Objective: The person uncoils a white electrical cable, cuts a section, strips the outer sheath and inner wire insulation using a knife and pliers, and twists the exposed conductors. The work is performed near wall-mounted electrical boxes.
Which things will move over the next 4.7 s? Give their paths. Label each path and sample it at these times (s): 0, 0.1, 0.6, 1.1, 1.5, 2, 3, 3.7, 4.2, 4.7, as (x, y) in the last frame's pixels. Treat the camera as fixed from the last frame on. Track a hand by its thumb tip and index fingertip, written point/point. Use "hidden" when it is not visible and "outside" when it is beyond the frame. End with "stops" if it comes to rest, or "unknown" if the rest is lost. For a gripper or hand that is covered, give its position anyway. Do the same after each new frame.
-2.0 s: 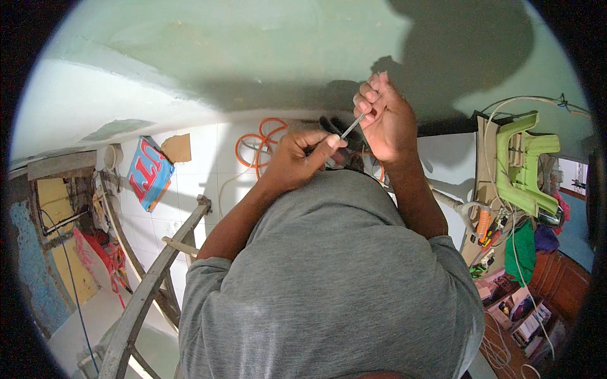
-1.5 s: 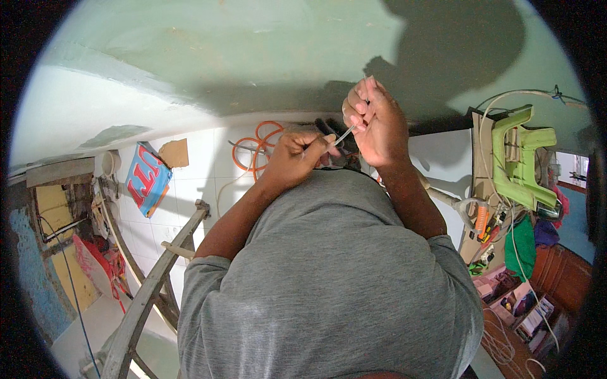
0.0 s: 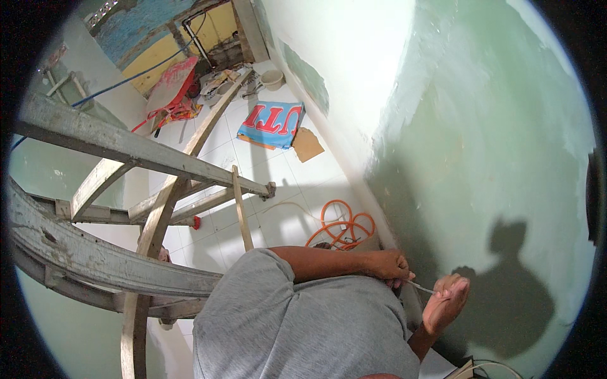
grey wire piece: (417, 286) (419, 285) (420, 276) (432, 283) (430, 274) (442, 305) (450, 338) (466, 323) (469, 316) (465, 312)
orange-handled pliers: outside outside outside outside outside outside outside outside (447, 353) (455, 332)
left hand: (415, 277)/(399, 286) (416, 277)/(401, 286) (408, 268)/(406, 259) (412, 258)/(408, 250) (415, 262)/(406, 259) (397, 269)/(394, 265) (452, 340)/(447, 338) (473, 324)/(467, 327) (469, 317)/(463, 319) (464, 315)/(461, 316)
right hand: (467, 283)/(454, 292) (464, 284)/(454, 294) (484, 315)/(477, 315) (474, 329)/(466, 324) (487, 350)/(484, 342) (491, 331)/(489, 318) outside outside (423, 352)/(435, 339) (430, 330)/(448, 316)

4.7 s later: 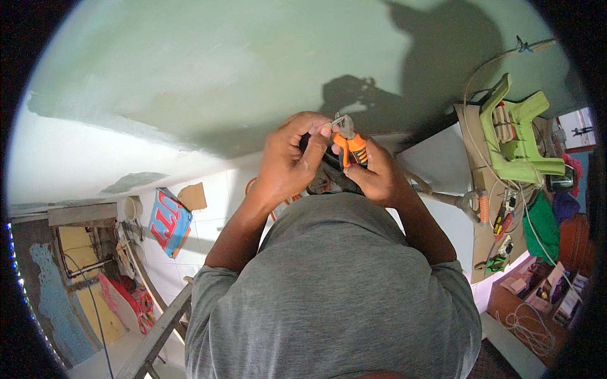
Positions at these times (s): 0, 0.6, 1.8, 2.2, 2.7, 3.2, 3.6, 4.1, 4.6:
grey wire piece: (327, 126) (319, 131) (318, 131) (318, 129) (310, 148) (302, 156) (303, 154) (298, 139) hidden
orange-handled pliers: (352, 146) (344, 149) (336, 149) (334, 146) (335, 156) (328, 160) (327, 161) (371, 154) (437, 177)
left hand: (328, 129)/(332, 131) (317, 136)/(320, 134) (317, 133)/(321, 135) (314, 132)/(317, 134) (333, 167)/(320, 155) (333, 175)/(309, 165) (332, 170)/(306, 166) (297, 136)/(302, 150) (315, 151)/(327, 137)
right hand: (351, 169)/(343, 139) (348, 163)/(346, 128) (347, 166)/(346, 137) (345, 165)/(345, 136) (338, 180)/(339, 157) (335, 198)/(329, 170) (337, 196)/(334, 171) (371, 162)/(375, 155) (411, 181)/(419, 172)

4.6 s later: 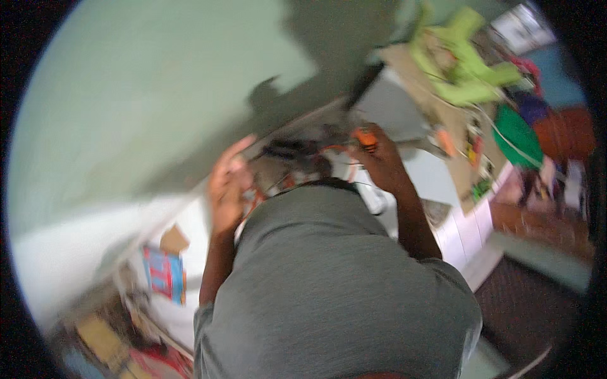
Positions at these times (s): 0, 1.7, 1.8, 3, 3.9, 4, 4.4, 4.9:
orange-handled pliers: (366, 140) (501, 171) stops
left hand: (238, 165)/(246, 144) (168, 140)/(174, 132) (165, 139)/(172, 131) unknown
right hand: (353, 147)/(359, 134) (285, 156)/(277, 144) (289, 150)/(281, 137) unknown

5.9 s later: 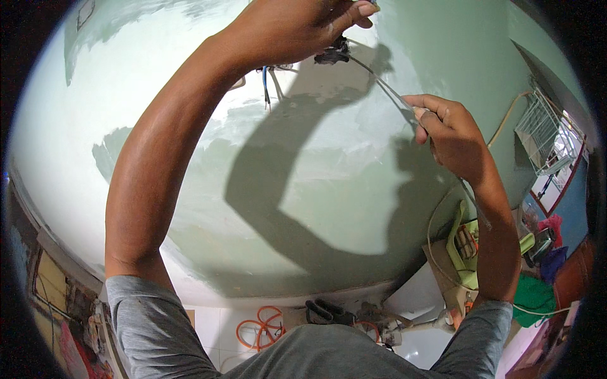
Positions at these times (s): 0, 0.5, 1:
grey wire piece: (414, 111) (420, 81) (411, 86)
blue wire: (372, 5) (395, 24) (390, 89)
left hand: (374, 5)/(362, 11) (391, 31)/(372, 26) (350, 42)/(352, 26)
right hand: (421, 110)/(406, 100) (420, 82)/(405, 79) (403, 83)/(388, 79)

